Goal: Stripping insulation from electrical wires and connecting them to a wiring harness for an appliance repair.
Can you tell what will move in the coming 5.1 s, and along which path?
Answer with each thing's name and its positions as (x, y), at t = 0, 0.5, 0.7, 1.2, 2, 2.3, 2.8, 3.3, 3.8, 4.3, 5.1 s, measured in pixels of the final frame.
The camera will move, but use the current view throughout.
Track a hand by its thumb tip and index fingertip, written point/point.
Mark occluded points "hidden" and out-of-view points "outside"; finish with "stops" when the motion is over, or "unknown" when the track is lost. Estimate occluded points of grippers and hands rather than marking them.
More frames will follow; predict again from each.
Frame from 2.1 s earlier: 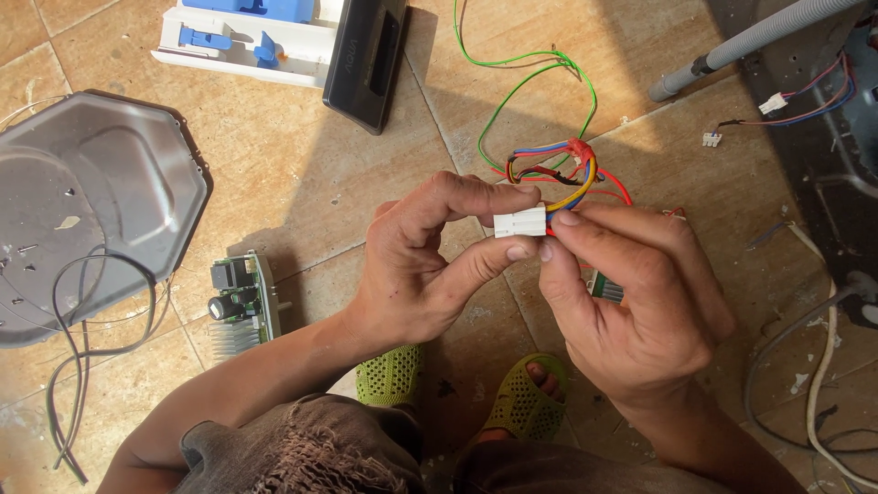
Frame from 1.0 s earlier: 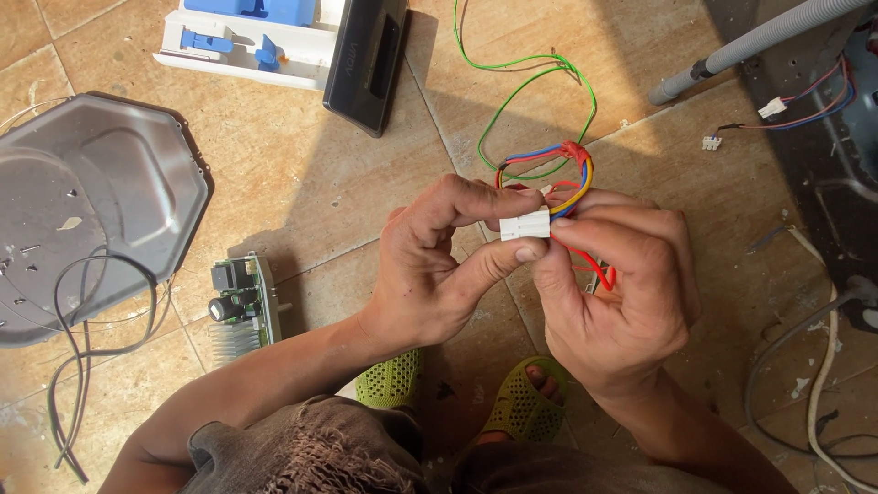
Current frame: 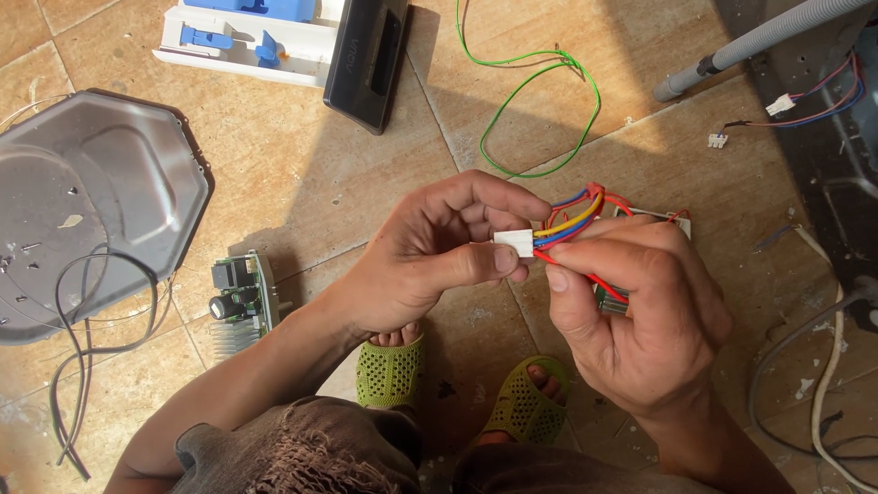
multicolored wiring harness with white connector: (595, 193) (608, 143) (596, 143) (611, 145) (584, 132) (574, 132) (576, 133) (572, 134) (539, 180) (434, 175) hidden
red wire with stripped end: (610, 291) (615, 296) (621, 300) (612, 294) (602, 262) (603, 264) (595, 274) (610, 267) (595, 271) (557, 245) (576, 205)
left hand: (509, 267)/(536, 218) (521, 269)/(531, 237) (522, 276)/(530, 243) (520, 266)/(526, 237) (514, 260)/(521, 219) (517, 260)/(524, 223) (518, 262)/(528, 228) (518, 264)/(527, 230) (515, 271)/(519, 239) (379, 220)/(384, 208) (539, 239)/(532, 231)
right hand: (552, 261)/(570, 242) (564, 274)/(597, 257) (568, 270)/(600, 255) (559, 265)/(586, 247) (553, 261)/(578, 221) (536, 258)/(572, 226) (539, 255)/(557, 233) (538, 258)/(572, 226) (540, 258)/(548, 253) (620, 262)/(606, 252) (555, 257)/(560, 251)

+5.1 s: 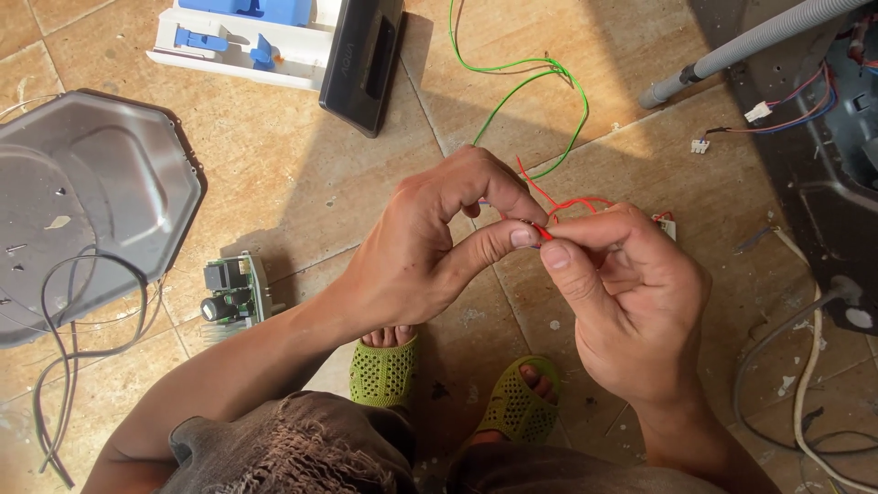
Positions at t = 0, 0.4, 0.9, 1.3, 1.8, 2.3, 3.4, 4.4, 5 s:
red wire with stripped end: (569, 206) (539, 293) (528, 277) (546, 315) (564, 249) (595, 192) (525, 245) (637, 267) (627, 267)
left hand: (533, 239)/(527, 231) (493, 255)/(487, 255) (533, 263)/(531, 252) (524, 252)/(532, 216) (551, 249)/(555, 238) (554, 232)/(544, 227) (574, 217)/(552, 207) (522, 207)/(511, 199) (546, 254)/(599, 208)
right hand: (549, 257)/(554, 252) (548, 263)/(557, 270) (560, 266)/(568, 271) (613, 273)/(621, 278) (557, 277)/(557, 289) (548, 267)/(532, 262) (564, 253)/(553, 252) (543, 241)/(581, 239) (538, 263)/(567, 252)

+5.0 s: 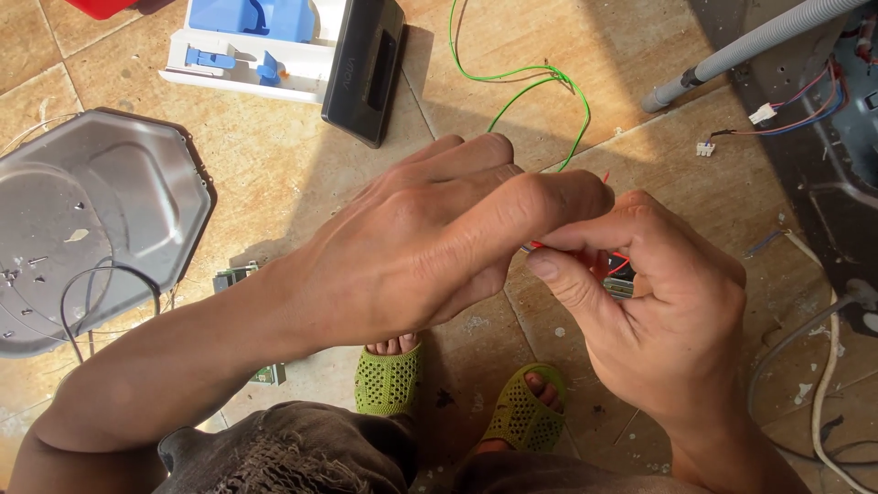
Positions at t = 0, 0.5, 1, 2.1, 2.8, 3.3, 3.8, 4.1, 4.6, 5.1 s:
multicolored wiring harness with white connector: (530, 238) (530, 238) hidden hidden (427, 222) (525, 184) (550, 180) (539, 175) (546, 182) (560, 185)
red wire with stripped end: (617, 266) (590, 315) (552, 302) (537, 293) (511, 313) (566, 294) (579, 303) (580, 304) (575, 305) (568, 304)
left hand: (536, 253)/(585, 207) (524, 237)/(531, 211) (528, 245)/(527, 226) (517, 236)/(514, 221) (377, 267)/(381, 253) (437, 260)/(463, 237) (450, 268)/(469, 248) (448, 264)/(467, 244) (457, 269)/(472, 250) (463, 273)/(476, 250)
right hand: (533, 265)/(560, 252) (574, 248)/(572, 231) (558, 252)/(562, 246) (537, 254)/(540, 236) (512, 270)/(509, 252) (508, 278)/(519, 264) (516, 292)/(537, 285) (519, 294)/(535, 290) (509, 297)/(529, 290) (510, 290)/(522, 283)

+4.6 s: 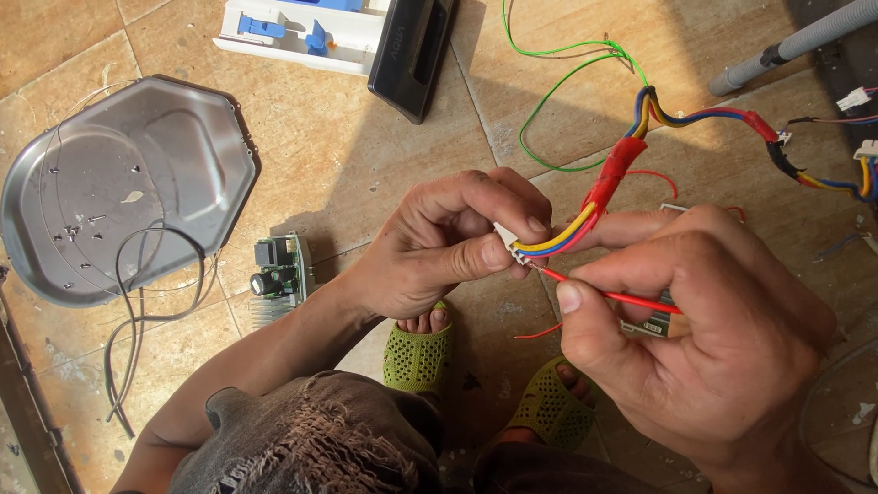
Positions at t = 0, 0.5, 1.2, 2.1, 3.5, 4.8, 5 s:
multicolored wiring harness with white connector: (620, 162) (638, 166) (638, 151) (627, 147) (649, 128) (549, 243) (550, 236)
red wire with stripped end: (642, 302) (633, 300) (630, 280) (618, 280) (658, 274) (464, 275) (481, 290)
left hand: (508, 255)/(526, 235) (515, 260)/(532, 235) (529, 259)/(548, 227) (537, 263)/(554, 228) (549, 257)/(562, 222) (480, 139)/(532, 148) (481, 135)/(531, 144)
right hand: (564, 288)/(589, 282) (565, 281)/(582, 274) (569, 266)/(584, 246) (571, 264)/(587, 250) (587, 246)/(611, 228) (553, 260)/(554, 247) (556, 247)/(559, 247)

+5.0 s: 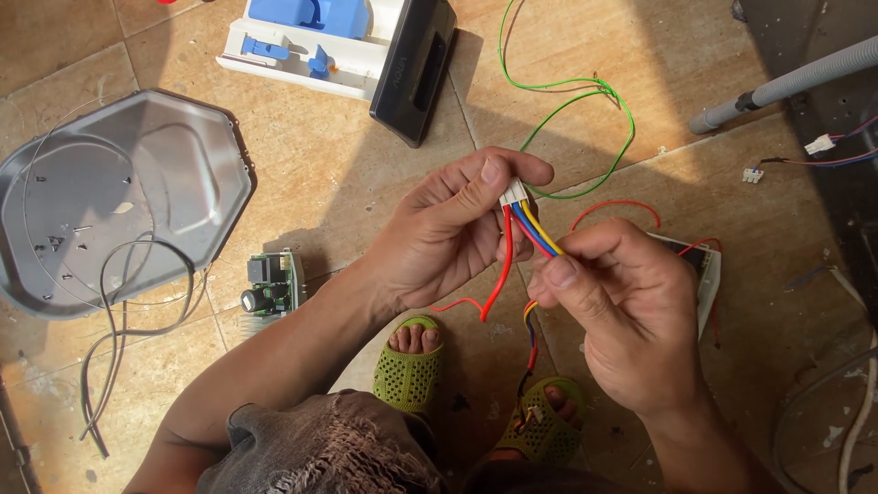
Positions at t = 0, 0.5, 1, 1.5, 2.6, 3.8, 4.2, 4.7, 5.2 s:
multicolored wiring harness with white connector: (551, 261) (561, 284) (548, 284) (536, 287) (537, 290) (539, 262) (536, 272) (530, 299) (540, 285)
red wire with stripped end: (487, 309) (525, 280) (509, 291) (510, 282) (517, 275) (497, 281) (495, 288) (494, 290) (510, 272)
left hand: (492, 168)/(537, 178) (518, 205)/(529, 164) (510, 186)/(529, 155) (516, 222)/(526, 162) (514, 227)/(524, 163) (514, 230)/(523, 165) (517, 223)/(528, 163) (515, 227)/(539, 164) (525, 227)/(544, 164)
right hand: (556, 271)/(558, 271) (562, 246)/(555, 265) (560, 249)/(549, 251) (541, 256)/(534, 258) (548, 256)/(536, 252) (535, 273)/(542, 251) (533, 275)/(539, 253) (558, 265)/(547, 258) (560, 255)/(551, 259)

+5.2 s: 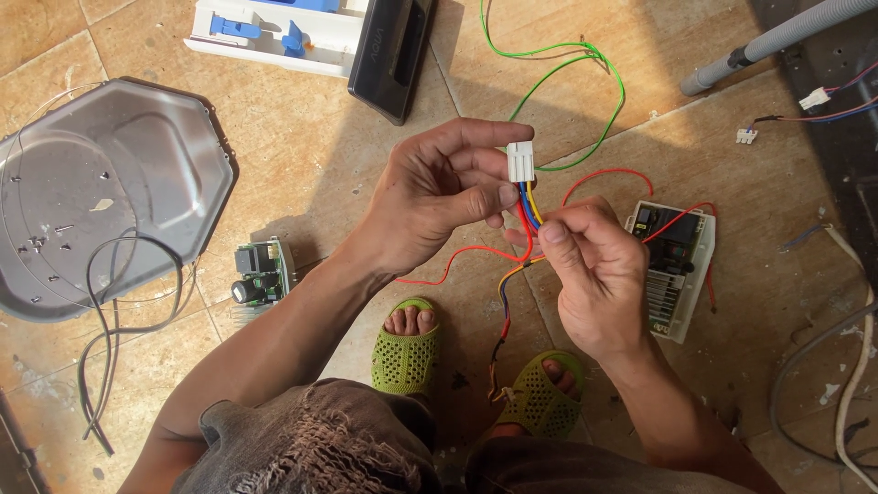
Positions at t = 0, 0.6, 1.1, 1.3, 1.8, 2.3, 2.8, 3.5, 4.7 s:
multicolored wiring harness with white connector: (525, 263) (533, 213) (513, 232) (511, 233) (501, 227) (517, 212) (512, 187) (549, 234) (539, 183)
red wire with stripped end: (494, 252) (511, 253) (510, 262) (506, 267) (500, 264) (505, 255) (466, 202) (570, 227) (537, 284)
left hand: (506, 204)/(522, 135) (517, 223)/(516, 149) (509, 220)/(516, 145) (506, 220)/(523, 150) (502, 211)/(512, 144) (509, 208)/(508, 148) (479, 132)/(484, 102) (556, 211)/(546, 163) (530, 197)/(525, 158)
right hand: (545, 231)/(537, 236) (530, 236)/(539, 234) (528, 232)/(544, 234) (532, 230)/(548, 237) (529, 221)/(544, 219) (535, 222)/(546, 213) (500, 293)/(506, 295) (550, 236)/(582, 223) (537, 210)/(553, 198)

